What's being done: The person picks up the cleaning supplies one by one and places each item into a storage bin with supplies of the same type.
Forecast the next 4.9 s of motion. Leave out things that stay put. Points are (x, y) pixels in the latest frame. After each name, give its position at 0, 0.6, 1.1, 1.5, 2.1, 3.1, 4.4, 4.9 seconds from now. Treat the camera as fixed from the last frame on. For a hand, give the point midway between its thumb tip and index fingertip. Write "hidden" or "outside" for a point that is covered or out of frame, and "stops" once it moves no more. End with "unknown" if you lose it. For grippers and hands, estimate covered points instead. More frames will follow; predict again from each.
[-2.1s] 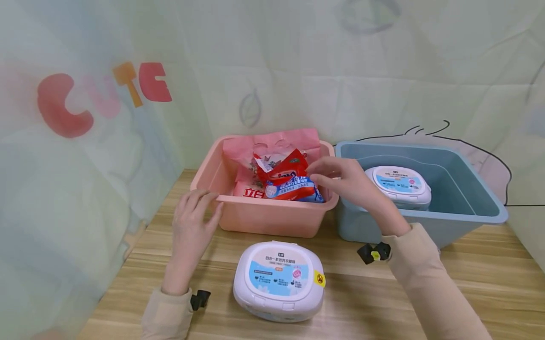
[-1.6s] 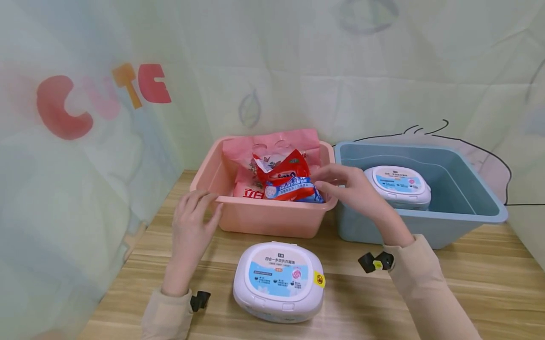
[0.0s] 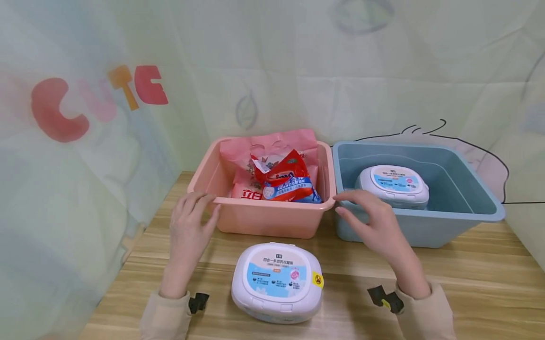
right hand: (325, 204) (334, 216) (352, 216) (366, 216) (391, 214) (402, 216) (422, 213) (426, 214)

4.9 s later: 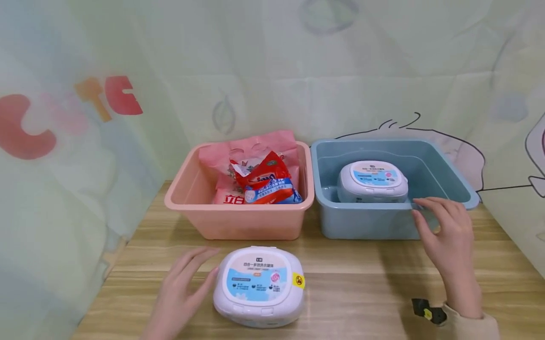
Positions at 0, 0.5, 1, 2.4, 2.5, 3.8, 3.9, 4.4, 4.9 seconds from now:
white laundry pod box with blue label: (259, 285) (259, 285) (259, 285) (259, 285) (259, 284) (260, 285) (260, 285) (267, 288) (270, 289)
left hand: (210, 259) (211, 262) (210, 265) (234, 273) (234, 274) (236, 277) (237, 277) (243, 280) (247, 281)

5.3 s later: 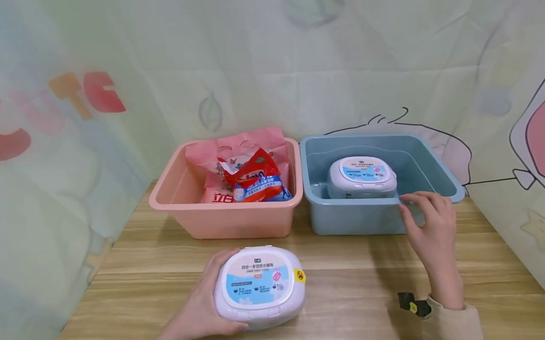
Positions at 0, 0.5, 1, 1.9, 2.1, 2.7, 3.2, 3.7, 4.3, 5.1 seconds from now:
white laundry pod box with blue label: (259, 286) (258, 282) (261, 279) (268, 270) (268, 269) (271, 265) (274, 258) (276, 256) (282, 250) (292, 235)
left hand: (237, 279) (235, 277) (237, 271) (242, 261) (243, 262) (245, 260) (244, 257) (246, 255) (251, 248) (260, 233)

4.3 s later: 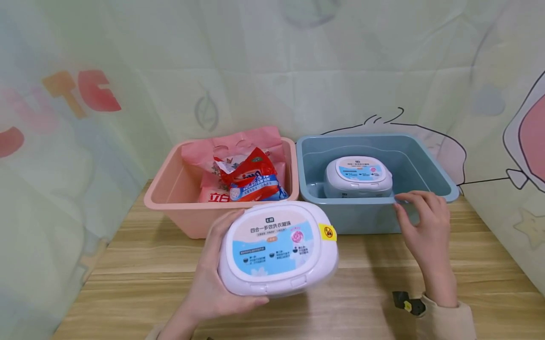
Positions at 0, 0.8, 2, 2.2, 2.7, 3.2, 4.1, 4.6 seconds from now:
white laundry pod box with blue label: (278, 248) (288, 232) (309, 211) (310, 211) (310, 211) (311, 211) (316, 194) (321, 180)
left hand: (247, 246) (256, 231) (277, 210) (277, 210) (276, 208) (274, 208) (279, 186) (287, 169)

